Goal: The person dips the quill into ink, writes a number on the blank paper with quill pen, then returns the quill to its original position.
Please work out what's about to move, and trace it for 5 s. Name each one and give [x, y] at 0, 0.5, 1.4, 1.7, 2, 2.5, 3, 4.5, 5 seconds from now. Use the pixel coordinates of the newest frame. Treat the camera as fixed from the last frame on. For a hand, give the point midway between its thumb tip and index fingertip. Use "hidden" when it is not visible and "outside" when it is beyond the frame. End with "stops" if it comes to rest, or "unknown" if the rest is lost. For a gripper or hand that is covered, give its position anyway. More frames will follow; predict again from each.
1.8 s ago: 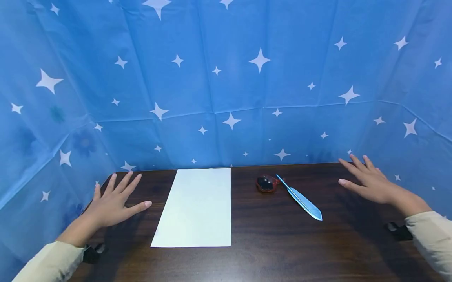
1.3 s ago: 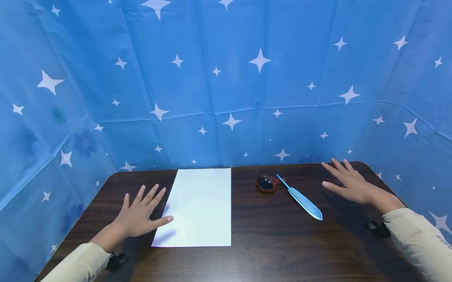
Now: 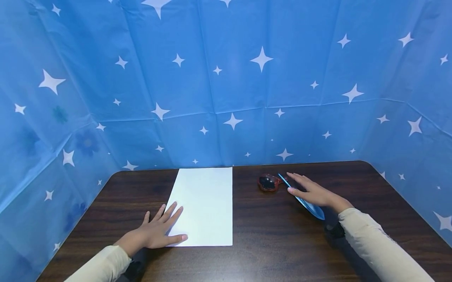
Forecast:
blue feather quill pen: [303, 201] [303, 201] [299, 202] [297, 203] [293, 200] [298, 184] [304, 182] [296, 170] [291, 170]
right hand: [279, 178] [274, 179] [275, 183] [275, 182] [277, 176] [283, 169] [280, 169] [269, 175] [266, 177]

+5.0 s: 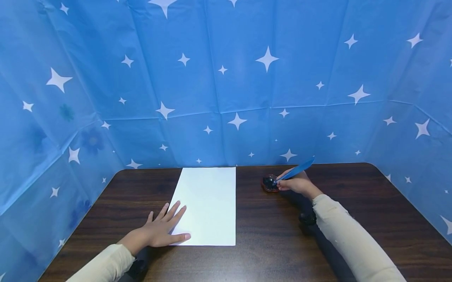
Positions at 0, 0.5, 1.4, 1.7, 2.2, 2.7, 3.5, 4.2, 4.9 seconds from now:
blue feather quill pen: [295, 171] [295, 171] [293, 170] [293, 170] [291, 171] [291, 171] [291, 174] [298, 174] [281, 172]
right hand: [269, 177] [269, 177] [269, 177] [269, 178] [268, 178] [268, 179] [267, 180] [270, 177] [254, 173]

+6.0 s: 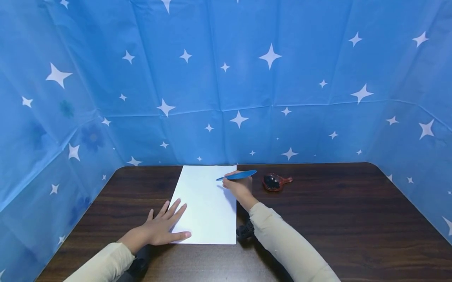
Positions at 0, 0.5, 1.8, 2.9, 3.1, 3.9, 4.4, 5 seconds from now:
blue feather quill pen: [237, 175] [231, 179] [227, 180] [224, 183] [224, 183] [229, 186] [233, 186] [238, 184]
right hand: [219, 175] [215, 178] [213, 181] [209, 185] [208, 187] [212, 191] [216, 191] [220, 188]

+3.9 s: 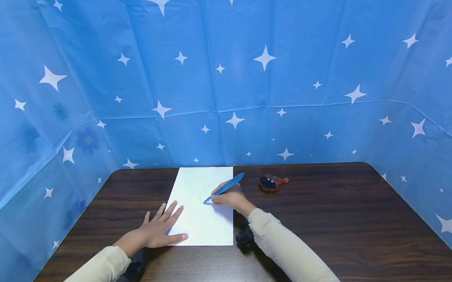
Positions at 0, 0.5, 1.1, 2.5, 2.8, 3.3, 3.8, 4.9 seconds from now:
blue feather quill pen: [225, 187] [230, 187] [234, 184] [226, 187] [223, 188] [221, 189] [222, 189] [241, 178]
right hand: [208, 193] [213, 192] [217, 189] [210, 187] [207, 189] [204, 191] [204, 191] [218, 175]

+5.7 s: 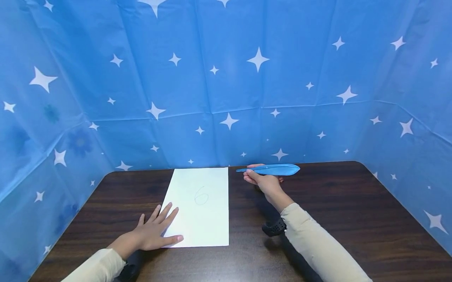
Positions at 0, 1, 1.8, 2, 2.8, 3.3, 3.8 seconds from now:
blue feather quill pen: [271, 170] [297, 182] [289, 189] [294, 189] [294, 194] [295, 197] [296, 198]
right hand: [241, 167] [271, 169] [276, 164] [277, 166] [274, 175] [275, 181] [275, 183]

